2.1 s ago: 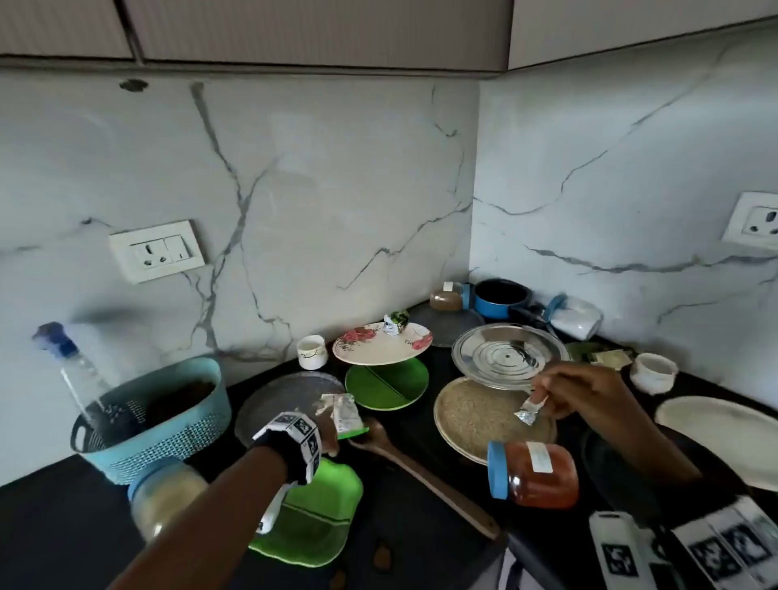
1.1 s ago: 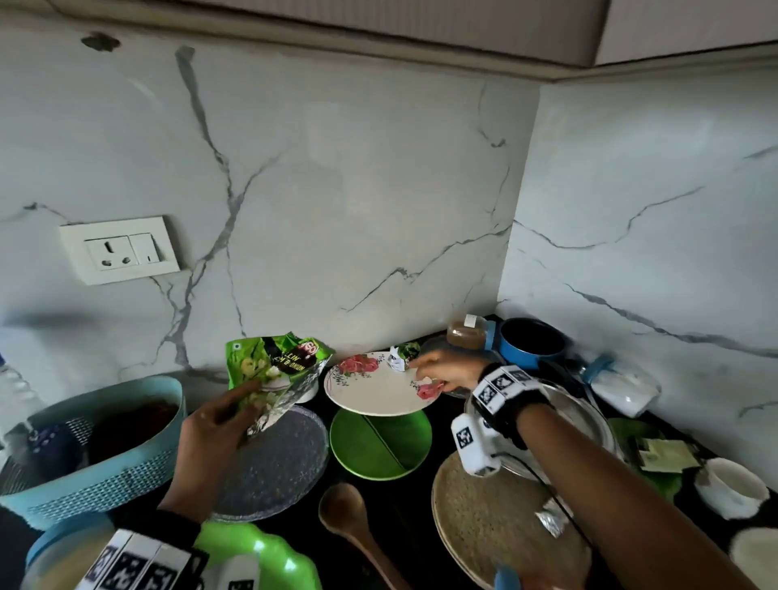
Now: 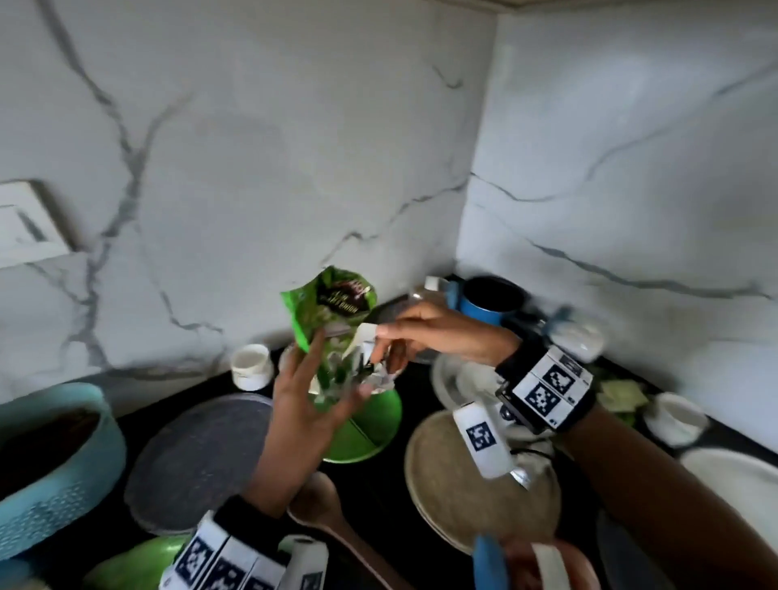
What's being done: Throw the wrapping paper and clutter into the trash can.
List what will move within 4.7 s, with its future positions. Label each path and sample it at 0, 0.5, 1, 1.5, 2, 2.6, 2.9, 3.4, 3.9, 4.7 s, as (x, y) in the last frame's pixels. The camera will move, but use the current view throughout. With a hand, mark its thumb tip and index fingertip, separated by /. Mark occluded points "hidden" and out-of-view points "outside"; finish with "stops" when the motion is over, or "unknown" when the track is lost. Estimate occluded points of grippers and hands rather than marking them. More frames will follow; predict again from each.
green snack wrapper: (331, 319) (499, 451) (472, 481) (526, 472) (500, 475) (567, 475) outside outside outside outside
small crumpled green and white wrapper: (365, 347) (444, 425) (427, 445) (473, 431) (448, 439) (506, 431) (649, 502) (673, 568) outside outside
small silver foil scrap: (526, 472) (526, 472) (521, 452) (551, 464) (514, 472) (592, 474) (751, 588) outside outside outside
pale yellow paper wrapper: (621, 395) (621, 395) (621, 395) (621, 395) (617, 397) (624, 402) (671, 467) hidden hidden hidden
left hand: (377, 385)/(332, 323) (460, 435)/(464, 444) (472, 472)/(457, 453) (519, 457)/(509, 449) (513, 472)/(466, 455) (554, 462)/(549, 445) outside/(686, 508) outside/(714, 588) outside outside
right hand: (375, 334)/(372, 357) (554, 427)/(543, 430) (551, 466)/(545, 465) (571, 416)/(540, 408) (634, 411)/(634, 395) (645, 432)/(621, 386) outside/(707, 546) outside outside outside

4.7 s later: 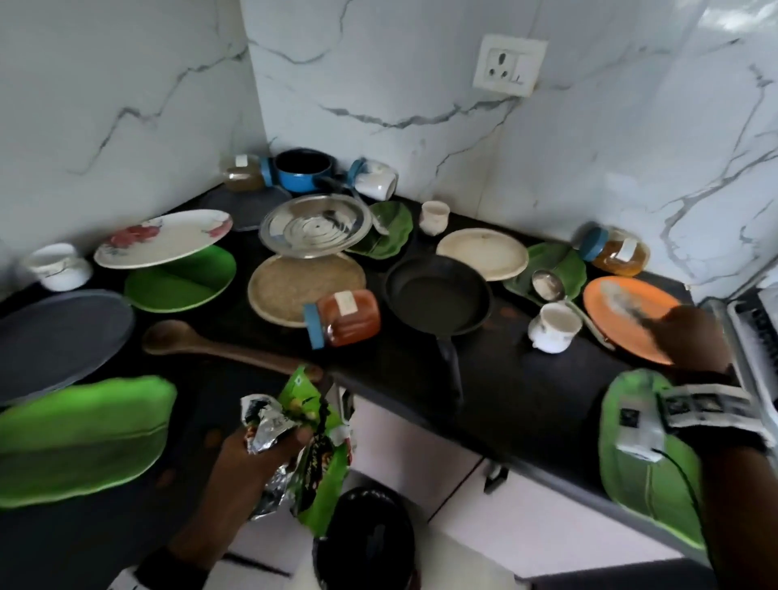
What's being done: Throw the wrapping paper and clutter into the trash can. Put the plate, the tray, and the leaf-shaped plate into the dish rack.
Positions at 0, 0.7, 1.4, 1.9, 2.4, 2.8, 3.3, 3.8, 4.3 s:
green snack wrapper: (310, 453) (345, 562) (366, 545) hidden hidden hidden hidden hidden hidden
small crumpled green and white wrapper: (265, 422) (312, 558) hidden hidden hidden hidden hidden hidden hidden
thin greyish wrapper scrap: (626, 304) (390, 541) hidden hidden hidden hidden hidden hidden hidden
round steel plate: (316, 225) (316, 225) (316, 225) (316, 225) (316, 225) (316, 225) (318, 225) (319, 224) (233, 208)
left hand: (320, 431)/(306, 429) (350, 568)/(327, 565) (351, 548)/(341, 540) (356, 504)/(367, 499) (313, 460)/(320, 459) (225, 387)/(243, 381) (185, 282)/(197, 275) (165, 285)/(175, 277) (123, 244)/(152, 247)
right hand: (624, 312)/(654, 341) (395, 546)/(412, 555) (388, 540)/(390, 542) (367, 498)/(363, 502) (329, 439)/(328, 450) (326, 317)/(318, 322) unknown

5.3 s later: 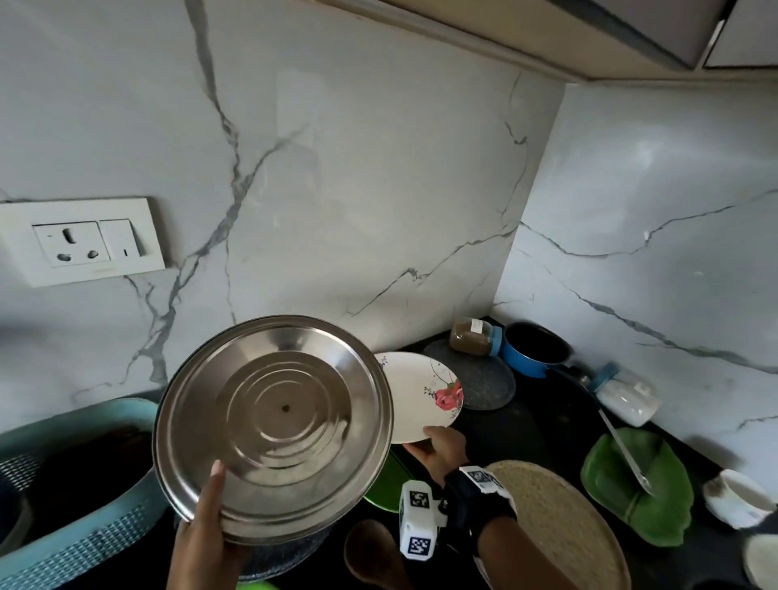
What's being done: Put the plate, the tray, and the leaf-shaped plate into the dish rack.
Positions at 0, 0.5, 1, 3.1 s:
round steel plate: (277, 423) (504, 446) outside hidden
white plate with red roses: (416, 395) (617, 400) hidden hidden
left hand: (216, 453)/(228, 438) (437, 474)/(460, 488) outside unknown
right hand: (425, 423)/(443, 420) (600, 499)/(588, 473) outside unknown

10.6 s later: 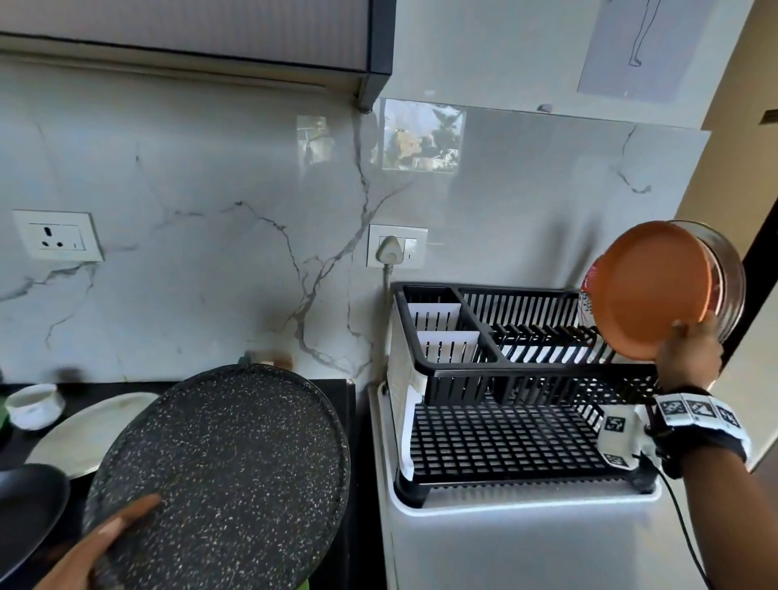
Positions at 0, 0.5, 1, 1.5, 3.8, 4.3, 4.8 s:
orange plate: (652, 290) (629, 304) (644, 307) (644, 307) hidden hidden hidden
dark grey speckled plate: hidden hidden (339, 473) (667, 261) hidden hidden hidden
right hand: (685, 327)/(700, 319) (682, 328)/(694, 333) (412, 483)/(411, 452) (690, 291)/(709, 280) outside outside outside

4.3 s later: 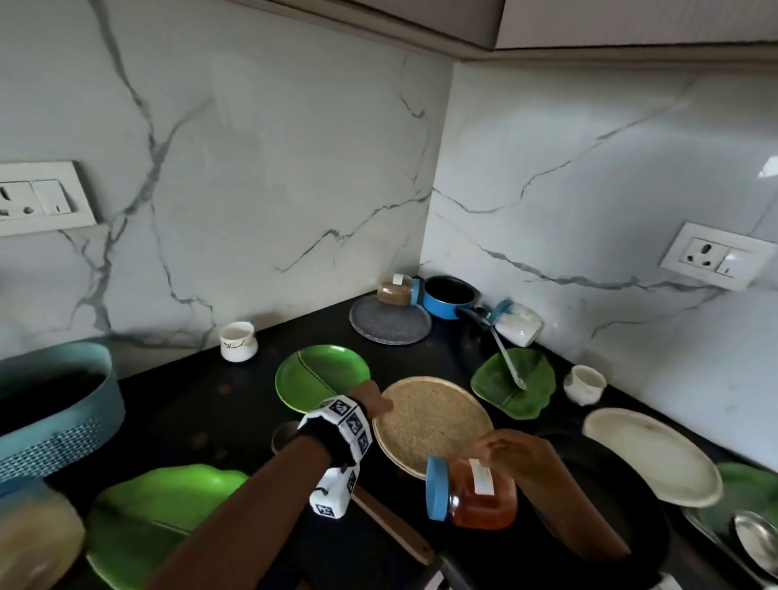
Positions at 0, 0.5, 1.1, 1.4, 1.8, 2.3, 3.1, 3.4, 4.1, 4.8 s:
tan speckled plate: (432, 423) (438, 426) (414, 361) (388, 347) (331, 344) (284, 348) (279, 345) (295, 340) (523, 352) outside
dark grey speckled plate: (389, 320) (389, 320) (389, 320) (389, 320) (389, 320) (388, 318) (371, 302) (395, 314) (664, 382) outside
red spice jar with blue lid: (472, 491) (472, 491) (455, 506) (463, 523) (470, 460) (458, 443) (458, 443) (458, 443) (458, 443) hidden
left hand: (391, 404)/(380, 410) (384, 405)/(375, 400) (362, 345)/(357, 342) (328, 342)/(325, 339) (265, 349)/(265, 351) (216, 370)/(219, 372) (213, 371)/(213, 374) (235, 369)/(234, 359) (461, 348)/(472, 359) outside
right hand: (485, 462)/(477, 462) (560, 397)/(521, 394) (473, 518)/(433, 474) (455, 527)/(420, 465) (440, 440)/(449, 400) (400, 332)/(401, 333) (385, 305)/(381, 298) (416, 297)/(414, 289) (758, 409)/(749, 410) unknown

